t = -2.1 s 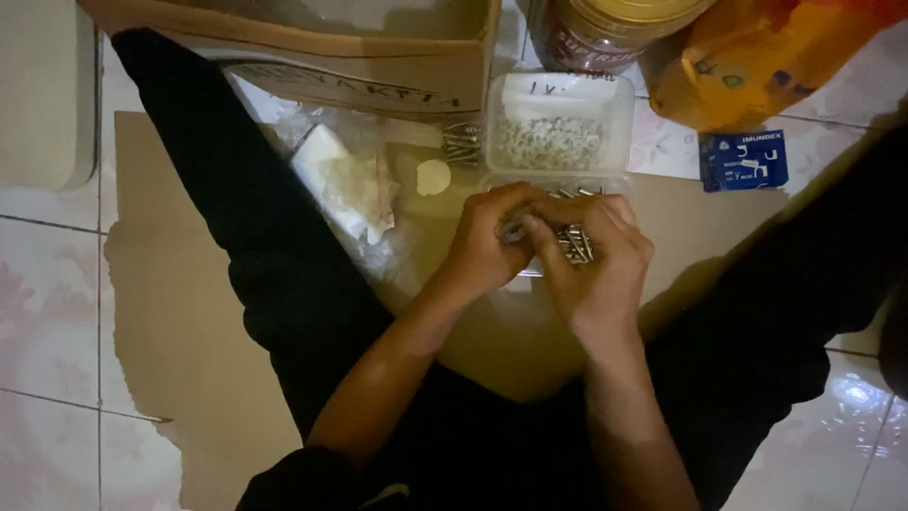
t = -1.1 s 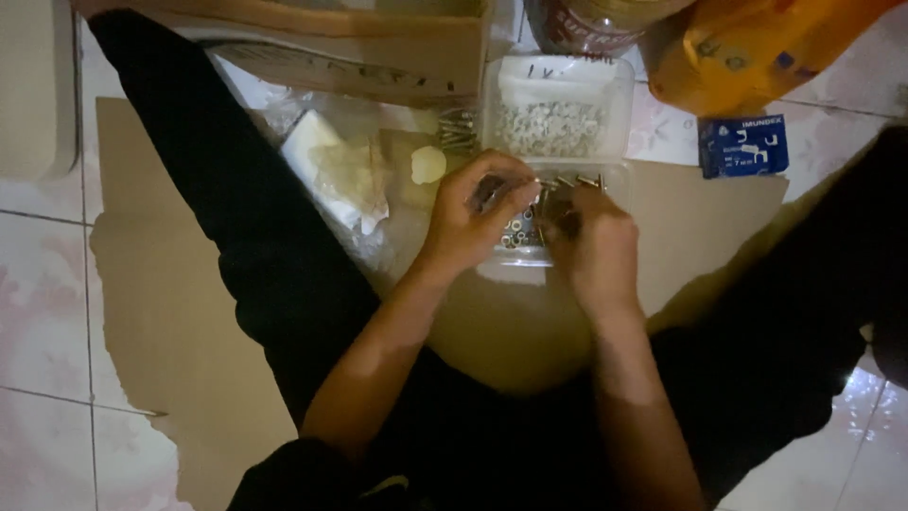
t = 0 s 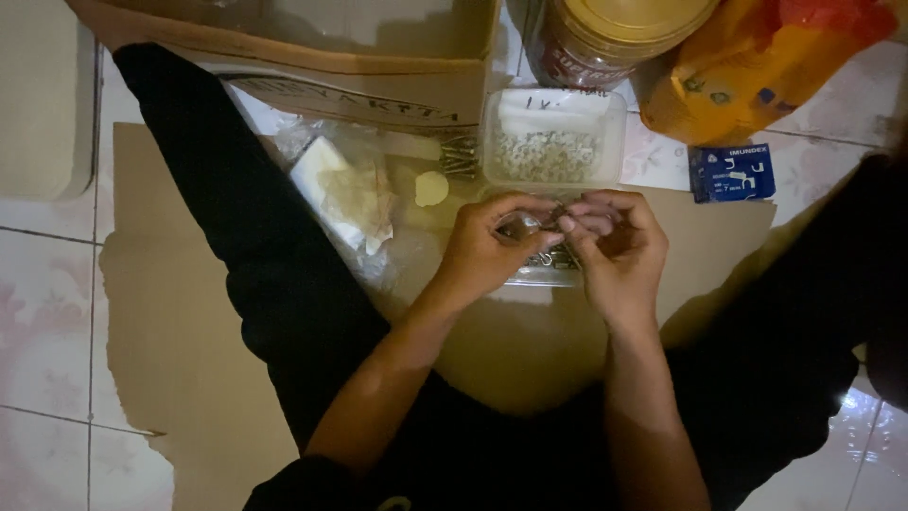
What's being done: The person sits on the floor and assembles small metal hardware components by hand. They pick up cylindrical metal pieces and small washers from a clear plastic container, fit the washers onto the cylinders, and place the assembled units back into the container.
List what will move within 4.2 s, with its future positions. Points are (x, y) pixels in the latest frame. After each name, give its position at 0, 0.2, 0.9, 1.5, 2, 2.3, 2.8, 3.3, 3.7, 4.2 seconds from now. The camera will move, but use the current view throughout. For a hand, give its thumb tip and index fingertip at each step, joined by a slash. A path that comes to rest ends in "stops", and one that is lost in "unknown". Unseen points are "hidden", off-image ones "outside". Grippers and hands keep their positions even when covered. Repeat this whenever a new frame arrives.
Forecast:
small clear plastic bag: (514, 226) (510, 227) (496, 216) (495, 219) (503, 222) (493, 224) (500, 223) (514, 237) (495, 215) (487, 217)
cylindrical metal sleeve: (555, 217) (553, 217) (531, 193) (540, 197) (547, 207) (543, 207) (549, 216) (556, 242) (541, 212) (536, 216)
long metal screw: hidden hidden hidden (546, 229) (542, 240) (543, 230) (536, 252) hidden hidden hidden
left hand: (556, 241)/(553, 209) (549, 235)/(549, 212) (544, 209)/(538, 191) (550, 220)/(542, 194) (554, 227)/(545, 204) (548, 210)/(547, 207) (551, 220)/(542, 213) (556, 254)/(556, 233) (542, 225)/(535, 204) (539, 235)/(531, 209)
right hand: (566, 217)/(589, 198) (589, 210)/(599, 198) (563, 230)/(552, 208) (548, 244)/(572, 204) (538, 246)/(578, 206) (538, 250)/(569, 216) (540, 248)/(561, 232) (552, 248)/(568, 235) (548, 245)/(556, 229) (523, 244)/(525, 241)

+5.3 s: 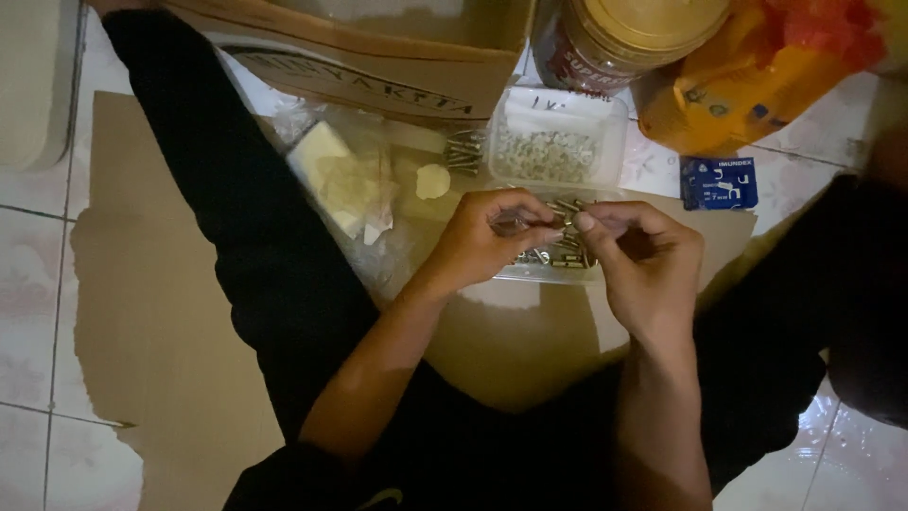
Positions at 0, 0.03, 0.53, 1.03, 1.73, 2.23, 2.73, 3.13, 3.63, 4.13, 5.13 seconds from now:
cylindrical metal sleeve: (558, 223) (557, 222) (561, 228) (560, 223) (548, 208) (548, 208) (562, 224) (561, 224) (567, 227) (562, 224) (571, 200)
small washer: (579, 216) (578, 215) (575, 225) (572, 223) (555, 203) (554, 202) (566, 219) (566, 220) (573, 223) (568, 221) (577, 197)
left hand: (553, 241)/(553, 220) (553, 240)/(554, 219) (554, 241)/(557, 223) (555, 237)/(555, 219) (548, 222)/(541, 203) (548, 225)/(541, 205) (553, 237)/(551, 220) (553, 235)/(551, 217) (555, 238)/(554, 218) (555, 238)/(552, 217) (560, 215)/(562, 198)
right hand: (574, 219)/(583, 214) (574, 218)/(583, 213) (575, 217)/(582, 213) (587, 214)/(593, 206) (516, 239)/(527, 231) (539, 242)/(539, 232) (576, 225)/(574, 211) (564, 227)/(579, 219) (551, 238)/(589, 208) (561, 226)/(580, 211) (565, 198)/(582, 190)

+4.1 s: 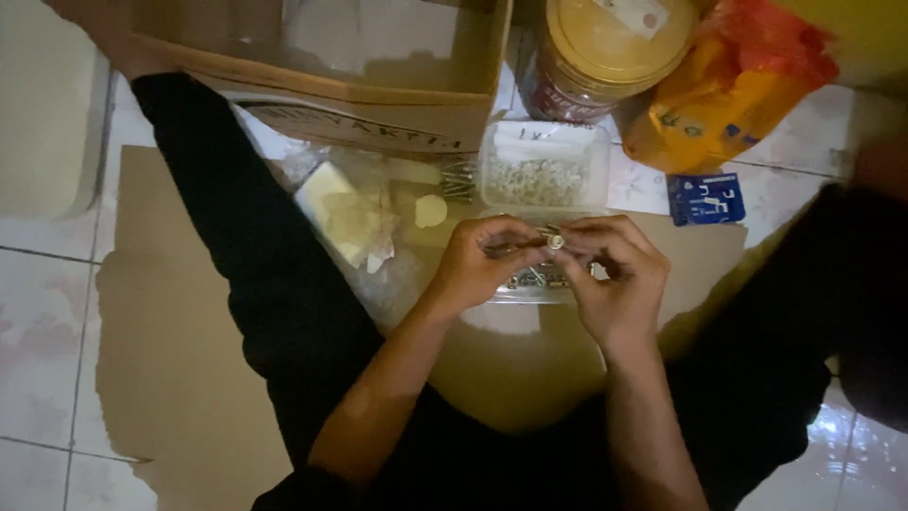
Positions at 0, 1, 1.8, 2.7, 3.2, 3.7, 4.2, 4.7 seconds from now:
small clear plastic bag: (501, 247) (505, 231) (531, 237) (529, 242) (522, 248) (522, 246) (529, 249) (534, 249)
cylindrical metal sleeve: (550, 244) (557, 221) hidden hidden hidden hidden hidden hidden
small washer: (556, 241) (562, 218) hidden hidden hidden hidden hidden hidden
left hand: (546, 257)/(542, 238) (549, 236)/(550, 220) (555, 258)/(563, 198) (533, 271)/(537, 219) (533, 270)/(533, 238) (525, 248)/(531, 229) (534, 281)/(535, 219) (551, 270)/(551, 248)
right hand: (549, 246)/(565, 231) (550, 220)/(566, 212) (548, 233)/(563, 223) (544, 255)/(555, 245) (547, 237)/(567, 248) (539, 251)/(547, 230) (563, 242)/(554, 240) (565, 239)/(566, 240)

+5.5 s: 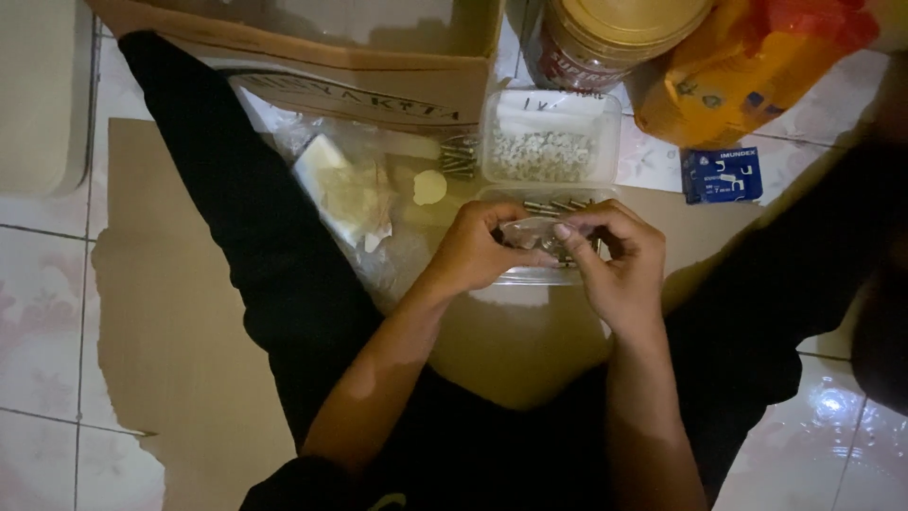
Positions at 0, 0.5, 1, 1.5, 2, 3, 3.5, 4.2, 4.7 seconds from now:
small clear plastic bag: (533, 234) (540, 234) (541, 234) (537, 243) (544, 236) (530, 220) (518, 220) (512, 219) (523, 238)
left hand: (546, 266)/(533, 238) (557, 260)/(541, 238) (554, 262)/(540, 238) (547, 275)/(523, 250) (545, 255)/(537, 247) (540, 220)/(546, 205) (526, 220)/(522, 212) (527, 218)/(519, 215) (550, 256)/(558, 218)
right hand: (560, 225)/(563, 224) (567, 224)/(572, 221) (568, 224)/(574, 221) (565, 230)/(566, 228) (575, 226)/(583, 224) (561, 218)/(565, 214) (541, 234)/(540, 224) (538, 249)/(539, 244) (542, 249)/(546, 246)

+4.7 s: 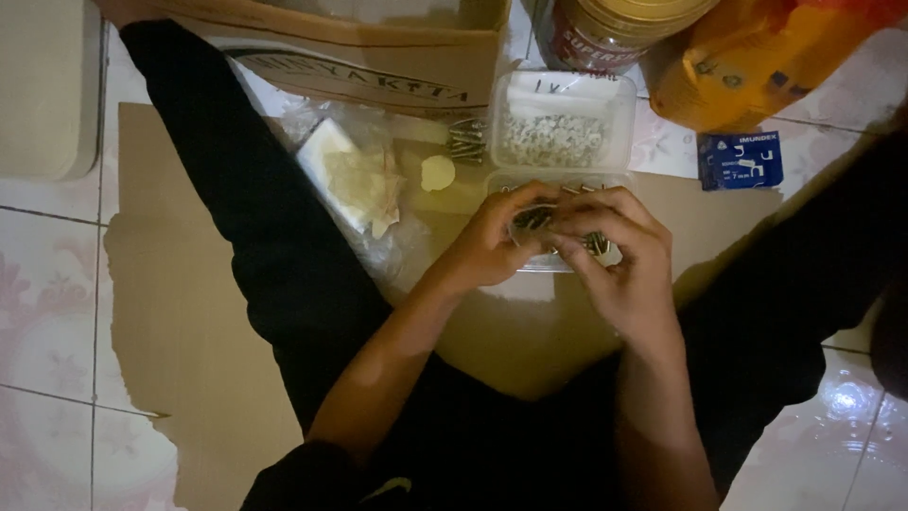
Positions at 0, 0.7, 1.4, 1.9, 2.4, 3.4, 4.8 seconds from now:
small clear plastic bag: (532, 223) (494, 194) (484, 183) (485, 178) (487, 179) (528, 218) (500, 195)
cylindrical metal sleeve: hidden hidden hidden hidden hidden (577, 209) (538, 174)
left hand: (560, 242)/(569, 203) (535, 196)/(542, 182) (527, 186)/(529, 176) (529, 175)/(527, 165) (531, 176)/(529, 169) (568, 211)/(566, 205) (542, 186)/(540, 169)
right hand: (552, 234)/(556, 230) (543, 242)/(547, 215) (565, 214)/(567, 194) (553, 215)/(558, 205) (555, 215)/(544, 203) (581, 226)/(588, 204) (548, 235)/(555, 214)

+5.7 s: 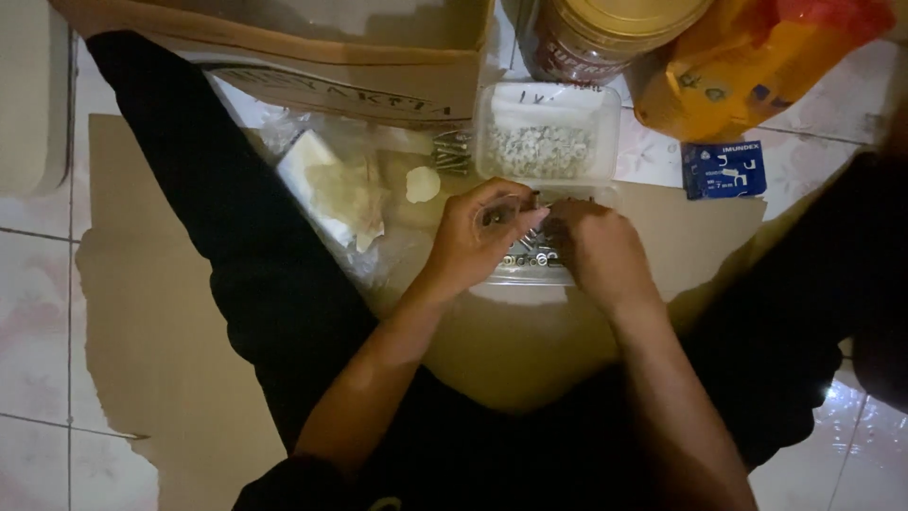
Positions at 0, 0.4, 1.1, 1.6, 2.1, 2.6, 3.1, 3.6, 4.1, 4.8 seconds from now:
small clear plastic bag: (498, 214) (484, 208) (485, 215) (507, 225) (514, 232) (500, 225) (497, 217) (499, 218) stops
cylindrical metal sleeve: (536, 200) (520, 193) (527, 197) (544, 219) (564, 219) (536, 214) (532, 208) (535, 210) stops
long metal screw: (540, 211) (542, 205) (534, 234) hidden hidden hidden hidden hidden hidden hidden
left hand: (542, 216)/(537, 194) (527, 207)/(521, 192) (534, 213)/(530, 209) (546, 232)/(542, 219) (554, 238)/(557, 208) (546, 231)/(547, 207) (545, 221)/(545, 197) (546, 225)/(547, 201) (546, 228)/(546, 206) (546, 232)/(547, 210)
right hand: (574, 236)/(552, 223) (551, 238)/(542, 221) (528, 256)/(539, 241) (532, 241)/(555, 230) (558, 235)/(577, 224) (542, 237)/(548, 226) (550, 245)/(547, 244) (552, 241)/(550, 234) (537, 242)/(552, 235) (559, 248)/(561, 257)

